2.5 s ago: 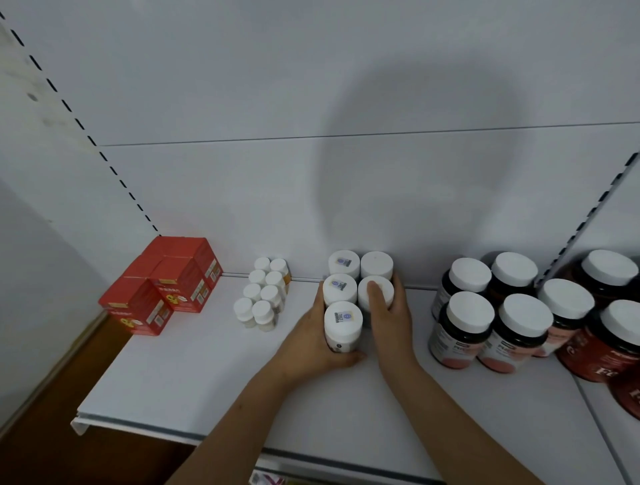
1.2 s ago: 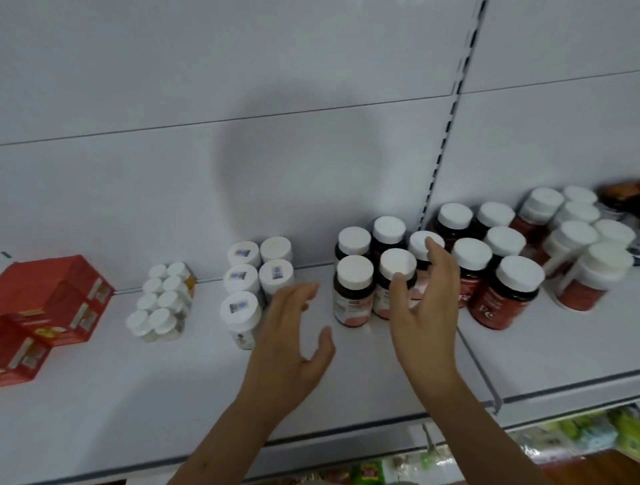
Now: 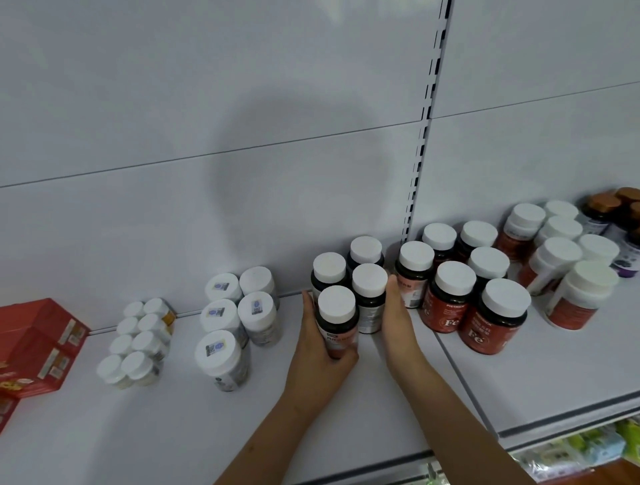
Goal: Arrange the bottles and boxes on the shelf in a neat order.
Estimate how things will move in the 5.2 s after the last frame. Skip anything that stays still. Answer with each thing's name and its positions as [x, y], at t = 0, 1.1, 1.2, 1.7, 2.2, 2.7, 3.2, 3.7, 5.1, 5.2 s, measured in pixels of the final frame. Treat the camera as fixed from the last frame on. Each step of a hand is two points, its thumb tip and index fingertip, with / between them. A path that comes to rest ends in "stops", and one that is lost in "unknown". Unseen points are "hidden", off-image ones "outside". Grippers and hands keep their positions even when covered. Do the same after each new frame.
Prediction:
dark bottle with pink label: [412, 274] [410, 272] [406, 273] [419, 240] [351, 358] [336, 344] stops
left hand: [352, 342]/[310, 292] [345, 342]/[298, 298] [334, 367]/[303, 322] [331, 403]/[329, 368] [328, 401]/[316, 352] [326, 400]/[312, 354] [380, 451]/[398, 432] [452, 304]/[427, 263] [446, 356]/[422, 320] [449, 352]/[422, 315]
right hand: [383, 270]/[365, 269] [393, 290]/[393, 273] [399, 266]/[404, 243] [411, 240]/[441, 208] [327, 352]/[356, 325] [321, 366]/[341, 339] [511, 351]/[530, 330] [517, 261]/[495, 259] [501, 346]/[510, 294] [480, 346]/[490, 298]

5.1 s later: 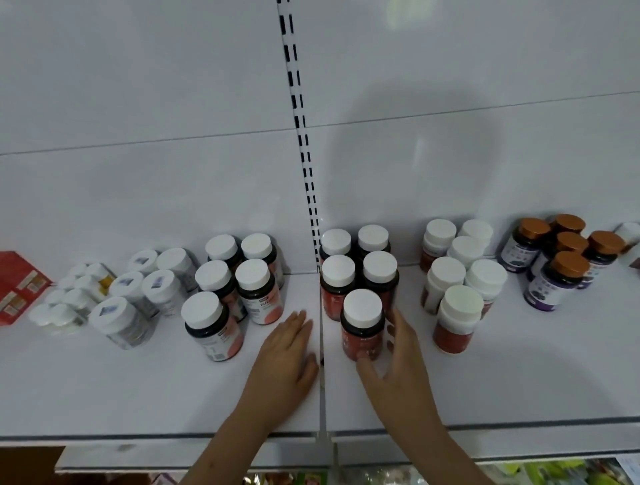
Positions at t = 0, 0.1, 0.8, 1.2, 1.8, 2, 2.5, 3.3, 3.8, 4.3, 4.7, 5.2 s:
bunch of white bottles with red labels: [460, 280] [460, 280] [460, 280] [460, 280] [463, 270] [461, 269] [454, 268] [462, 264] [467, 269] [462, 269] stops
bunch of dark bottles with orange caps: [559, 259] [559, 259] [559, 259] [559, 259] [559, 259] [559, 259] [559, 259] [559, 259] [559, 259] [559, 259] [559, 259] [546, 252]
left hand: [313, 355]/[311, 318] [316, 352]/[311, 314] [293, 351]/[305, 348] [480, 351]/[433, 283] [466, 323]/[463, 260] [483, 317]/[448, 255] [473, 312]/[439, 262] [487, 317]/[441, 251] [476, 341]/[421, 288] [556, 380]/[555, 353] [592, 308]/[544, 265] [560, 285]/[539, 247]
right hand: [358, 355]/[385, 306] [338, 350]/[367, 308] [385, 359]/[386, 338] [520, 292]/[532, 274] [510, 240]/[476, 247] [512, 235]/[471, 242] [506, 250]/[471, 244] [509, 246]/[470, 245] [541, 267]/[503, 259] outside [606, 274]/[618, 249] [574, 284]/[567, 251]

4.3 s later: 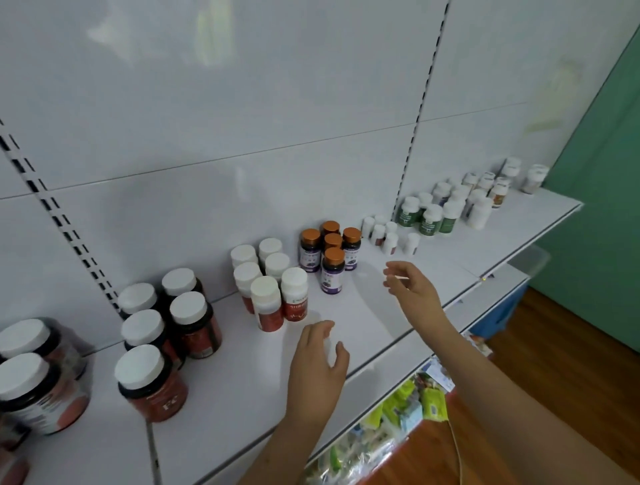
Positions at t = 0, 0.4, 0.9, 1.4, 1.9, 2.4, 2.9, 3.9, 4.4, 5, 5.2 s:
bunch of tiny white bottles with maroon labels: [386, 234] [386, 234] [386, 234] [386, 234] [386, 234] [386, 234] [386, 234] [386, 234] [382, 230] [372, 235] [373, 236]
left hand: [339, 342]/[335, 323] [354, 282]/[324, 261] [339, 271]/[319, 248] [350, 274]/[324, 250] [356, 273]/[325, 240] [352, 277]/[331, 256] [352, 279]/[329, 253] [400, 265]/[378, 246] [393, 240]/[384, 216] [383, 244]/[374, 223] [384, 247]/[377, 224]
right hand: [389, 277]/[386, 266] [358, 256]/[361, 237] [348, 268]/[338, 246] [342, 252]/[328, 233] [342, 264]/[329, 240] [344, 263]/[331, 237] [344, 266]/[333, 233] [423, 251]/[418, 233] [394, 242]/[380, 225] [391, 243]/[370, 226] [391, 243]/[370, 227]

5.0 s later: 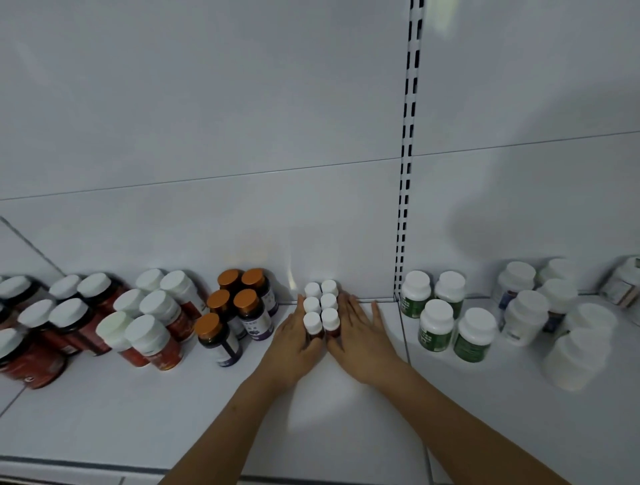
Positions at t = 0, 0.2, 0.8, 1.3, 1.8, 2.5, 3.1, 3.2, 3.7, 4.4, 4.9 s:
bunch of white bottles with green labels: [446, 314] [446, 314] [446, 314] [433, 308] [431, 303] stops
bunch of white bottles with blue labels: [555, 318] [555, 318] [555, 318] [555, 318] [555, 318] [555, 318] [555, 318] [555, 318] [526, 311] [544, 312] [543, 313]
left hand: [323, 328]/[324, 293] [323, 332]/[326, 297] [338, 379]/[342, 362] [427, 347]/[399, 292] [429, 339]/[402, 288] [411, 356]/[385, 316] [515, 440]/[516, 406] [527, 434]/[518, 390] [597, 368]/[522, 311] [618, 373]/[580, 289] [616, 357]/[558, 279]
right hand: [329, 333]/[338, 293] [327, 333]/[337, 294] [464, 369]/[462, 345] [444, 354]/[471, 307] [439, 334]/[445, 294] [437, 354]/[476, 315] outside outside [555, 297]/[567, 265] [589, 267]/[559, 276] [584, 276]/[554, 285]

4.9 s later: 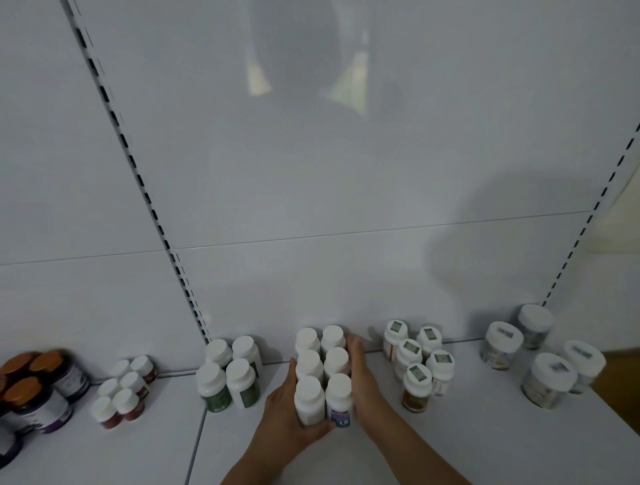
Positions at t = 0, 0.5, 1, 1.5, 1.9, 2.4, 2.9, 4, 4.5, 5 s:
bunch of white bottles with green cap stickers: [417, 362] [417, 362] [417, 362] [417, 362] [417, 362] [417, 359] [410, 357] [435, 359] stops
bunch of wide white jars: [541, 355] [541, 355] [541, 355] [541, 355] [541, 355] [541, 355] [541, 355] [541, 355] [540, 353] [530, 337]
left hand: [344, 417]/[314, 348] [332, 417]/[308, 356] [330, 422]/[308, 356] [305, 427]/[278, 368] [403, 419]/[401, 377] [426, 400]/[413, 356] [435, 393]/[403, 348] [477, 388]/[464, 368] [579, 404]/[516, 338] [536, 369]/[523, 329]
right hand: [351, 340]/[330, 349] [341, 338]/[325, 348] [344, 341]/[326, 352] [373, 342]/[366, 329] [468, 370]/[473, 342] [440, 385]/[427, 348] [426, 372]/[423, 350] [564, 351]/[556, 340] [587, 375]/[591, 344] [554, 374]/[548, 336]

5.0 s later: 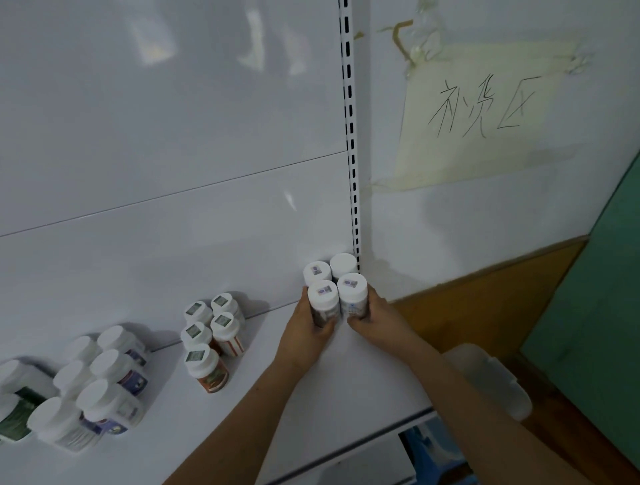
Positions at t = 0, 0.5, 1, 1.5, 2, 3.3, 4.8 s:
bunch of white bottles with blue labels: [90, 388] [90, 388] [90, 388] [90, 388] [90, 388] [90, 388] [115, 379]
bunch of white bottles with green cap stickers: [213, 338] [213, 338] [209, 339] [208, 339] [214, 336] [231, 329] [231, 329]
left hand: [335, 318]/[324, 281] [283, 345]/[279, 321] [229, 373]/[186, 348] [224, 375]/[199, 338] [233, 377]/[202, 323] [78, 446]/[8, 429] [121, 428]/[101, 364]
right hand: [350, 320]/[349, 283] [359, 328]/[371, 297] [234, 370]/[233, 326] [237, 370]/[240, 328] [239, 353]/[229, 306] [106, 384]/[128, 339] [139, 346]/[141, 337]

